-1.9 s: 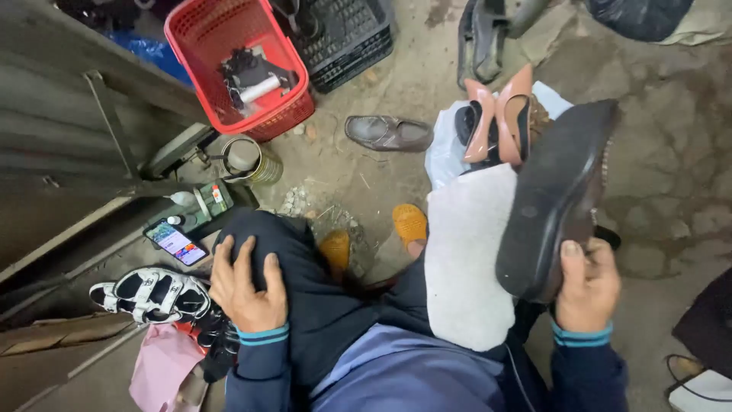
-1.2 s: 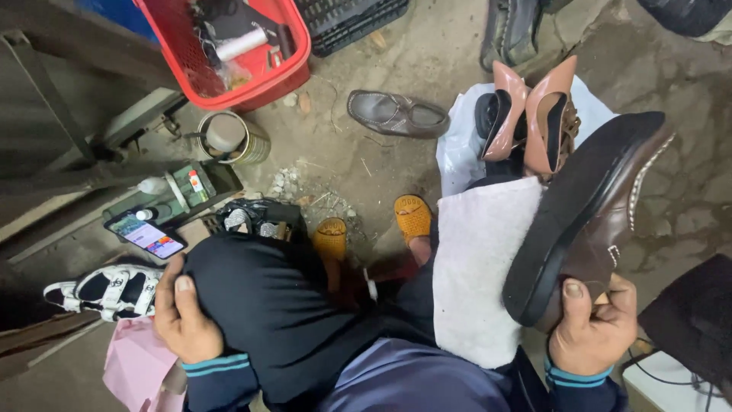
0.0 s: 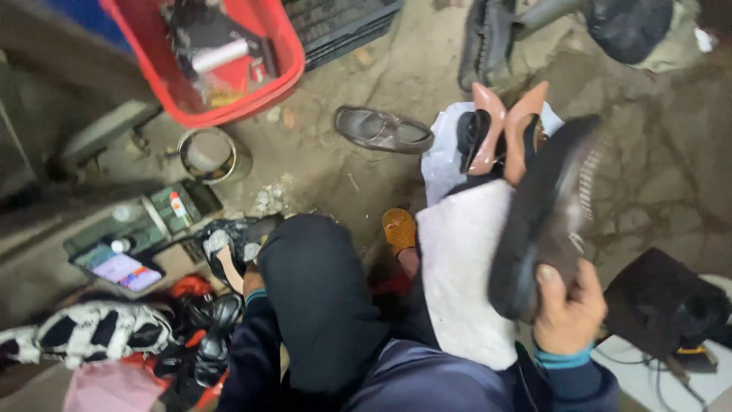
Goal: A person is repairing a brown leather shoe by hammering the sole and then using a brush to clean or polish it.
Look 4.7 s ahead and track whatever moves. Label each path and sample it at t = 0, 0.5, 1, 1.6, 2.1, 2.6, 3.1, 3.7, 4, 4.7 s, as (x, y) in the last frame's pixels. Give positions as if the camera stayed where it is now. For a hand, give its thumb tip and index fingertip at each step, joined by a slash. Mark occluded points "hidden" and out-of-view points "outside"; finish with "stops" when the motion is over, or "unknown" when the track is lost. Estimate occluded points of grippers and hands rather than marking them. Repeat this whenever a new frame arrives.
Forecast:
brown leather loafer with black sole: (547, 217) (434, 246) (503, 256) (466, 232) (481, 245) (488, 260) (492, 260) (469, 249) (456, 237) (459, 184)
rubber mallet with wooden handle: (262, 235) (171, 309) (240, 301) (449, 323) (423, 268) (413, 252) (430, 242) (438, 220) (447, 233) (476, 320)
left hand: (266, 269)/(260, 268) (202, 332)/(212, 350) (255, 315)/(258, 328) (449, 338)/(447, 303) (432, 291)/(424, 314) (418, 271)/(421, 286) (435, 255)/(440, 268) (449, 236)/(432, 251) (454, 256)/(441, 257) (472, 336)/(477, 306)
right hand: (547, 269)/(552, 265) (475, 272)/(451, 262) (547, 294)/(547, 262) (492, 262)/(501, 236) (520, 242)/(501, 233) (521, 247)/(507, 246) (520, 234)/(508, 235) (509, 229)/(498, 221) (492, 212)/(488, 207) (505, 196)/(496, 191)

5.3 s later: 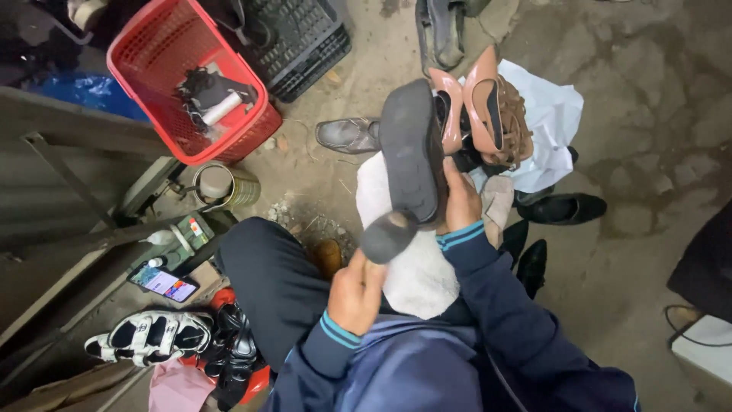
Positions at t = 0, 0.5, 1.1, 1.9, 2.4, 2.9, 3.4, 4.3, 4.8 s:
brown leather loafer with black sole: (413, 152) (414, 155) (361, 150) (301, 199) (343, 201) (353, 209) (367, 209) (377, 207) (383, 210)
rubber mallet with wooden handle: (383, 250) (335, 234) (300, 249) (269, 262) (296, 244) (301, 234) (307, 258) (311, 264) (319, 265)
left hand: (380, 262)/(379, 241) (364, 250)/(351, 233) (349, 275)/(321, 243) (289, 300)/(284, 231) (296, 267)/(320, 240) (293, 254)/(332, 235) (330, 284)/(328, 245) (355, 289)/(352, 257) (361, 299)/(345, 250)
right hand: (451, 158)/(434, 160) (438, 196)/(448, 182) (388, 254)/(407, 205) (381, 293)/(377, 265) (338, 244)/(335, 203) (365, 225)/(348, 214) (429, 211)/(418, 203) (436, 193)/(378, 184) (446, 210)/(417, 183)

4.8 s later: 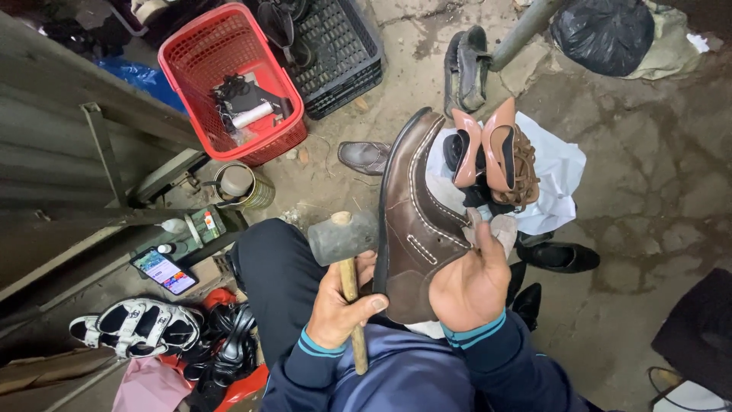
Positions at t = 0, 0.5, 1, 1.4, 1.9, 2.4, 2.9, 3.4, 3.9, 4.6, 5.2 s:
brown leather loafer with black sole: (419, 217) (410, 222) (379, 258) (388, 270) (403, 271) (401, 271) (397, 283) (417, 276) (420, 200) (414, 205) (404, 185)
rubber mallet with wooden handle: (345, 263) (319, 249) (278, 259) (272, 277) (287, 281) (271, 277) (269, 286) (280, 258) (299, 290) (303, 301) (189, 306)
left hand: (383, 300)/(370, 255) (356, 274)/(341, 247) (323, 261)/(313, 242) (313, 278)/(308, 255) (324, 282)/(334, 287) (317, 276)/(316, 262) (311, 289)/(316, 245) (310, 265)/(310, 246) (344, 292)/(335, 287) (347, 297)/(346, 287) (227, 287)/(228, 275)
right hand: (482, 222)/(459, 195) (438, 255)/(425, 213) (405, 288)/(389, 250) (392, 312)/(378, 265) (379, 303)/(355, 255) (379, 263)/(360, 232) (341, 332)/(305, 269) (370, 336)/(366, 271) (468, 179)/(450, 159) (456, 179)/(456, 117) (410, 157)/(406, 131)

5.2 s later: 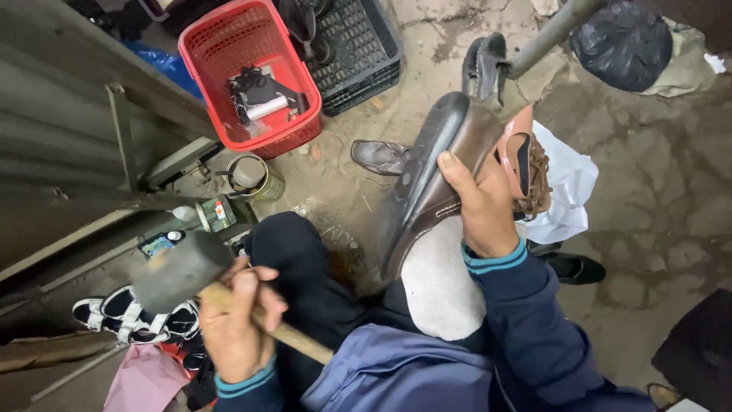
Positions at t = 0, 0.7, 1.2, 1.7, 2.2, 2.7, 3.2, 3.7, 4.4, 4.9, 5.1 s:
brown leather loafer with black sole: (437, 183) (470, 189) (475, 205) (456, 210) (479, 216) (443, 223) (452, 232) (465, 255) (465, 250) (452, 231) (439, 221)
rubber mallet with wooden handle: (212, 292) (211, 303) (280, 251) (316, 241) (317, 240) (424, 271) (401, 248) (396, 212) (376, 174) (387, 158) (403, 157)
left hand: (249, 275)/(250, 263) (224, 296)/(227, 287) (294, 255)/(301, 271) (323, 252)/(327, 257) (316, 247)/(327, 254) (421, 278)/(429, 264) (399, 269)/(393, 284) (392, 219)/(395, 244) (386, 188)/(388, 215) (386, 170)/(391, 180) (396, 164)/(397, 187)
right hand: (447, 154)/(441, 129) (489, 173)/(496, 161) (505, 197)/(500, 188) (469, 264)/(492, 211) (499, 252)/(508, 272) (485, 228)/(469, 224) (487, 262)/(488, 236) (501, 247)/(487, 250) (502, 233)/(489, 237) (478, 214)/(470, 220) (468, 206)/(464, 212)

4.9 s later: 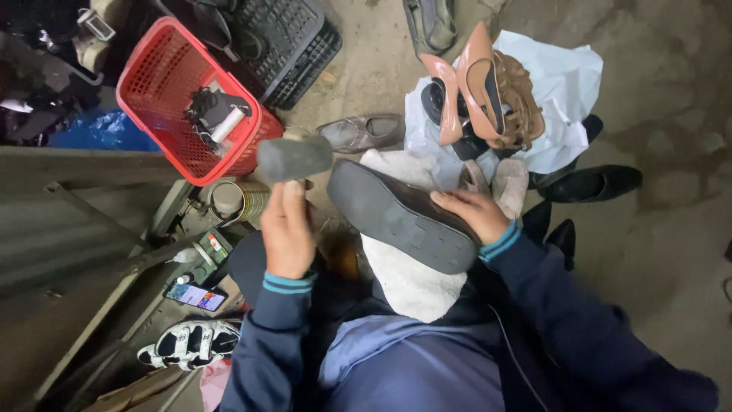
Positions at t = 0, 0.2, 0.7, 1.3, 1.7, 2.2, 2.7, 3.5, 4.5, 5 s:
brown leather loafer with black sole: (403, 215) (390, 207) (376, 178) (363, 173) (367, 165) (391, 183) (421, 221) (435, 224) (407, 207) (382, 177)
rubber mallet with wooden handle: (294, 173) (303, 170) (341, 193) (387, 282) (371, 252) (362, 237) (355, 213) (350, 213) (314, 210) (321, 213)
left hand: (293, 188)/(310, 192) (295, 182)/(311, 202) (334, 210)/(346, 214) (372, 288)/(378, 269) (361, 266)/(366, 251) (353, 257)/(358, 263) (347, 232)/(349, 229) (344, 229)/(345, 242) (318, 223)/(330, 213) (321, 229)/(333, 250)
right hand: (421, 192)/(424, 194) (413, 183)/(417, 186) (401, 160)/(407, 169) (404, 159)/(424, 183) (391, 157)/(409, 158) (421, 175)/(431, 177) (455, 208)/(457, 208) (462, 208)/(465, 204) (416, 215)/(431, 186) (391, 176)/(405, 154)

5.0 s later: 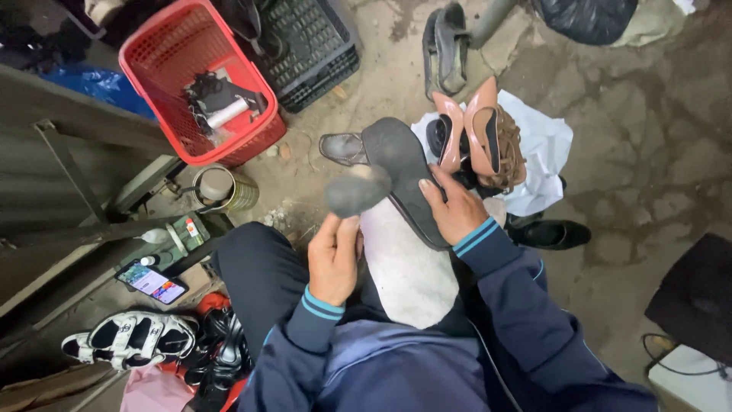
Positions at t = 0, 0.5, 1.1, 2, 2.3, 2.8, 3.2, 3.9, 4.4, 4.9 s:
brown leather loafer with black sole: (408, 183) (408, 185) (400, 169) (401, 172) (413, 158) (413, 163) (416, 163) (414, 169) (419, 169) (421, 172)
rubber mallet with wooden handle: (355, 203) (385, 231) (369, 218) (400, 258) (383, 253) (388, 244) (389, 250) (377, 250) (376, 230) (397, 234)
left hand: (352, 218)/(358, 241) (379, 246)/(383, 243) (362, 239)/(364, 244) (394, 269)/(395, 244) (373, 270)/(361, 290) (378, 259)/(376, 236) (382, 266)/(383, 244) (370, 263)/(375, 265) (366, 249)/(366, 225) (389, 250)/(383, 222)
right hand: (421, 183)/(430, 168) (421, 185)/(428, 170) (413, 163)/(418, 149) (395, 162)/(423, 141) (404, 129)/(438, 102) (417, 127)/(451, 105) (421, 124)/(449, 99) (427, 138)/(444, 127) (436, 138)/(442, 136) (439, 149)/(457, 105)

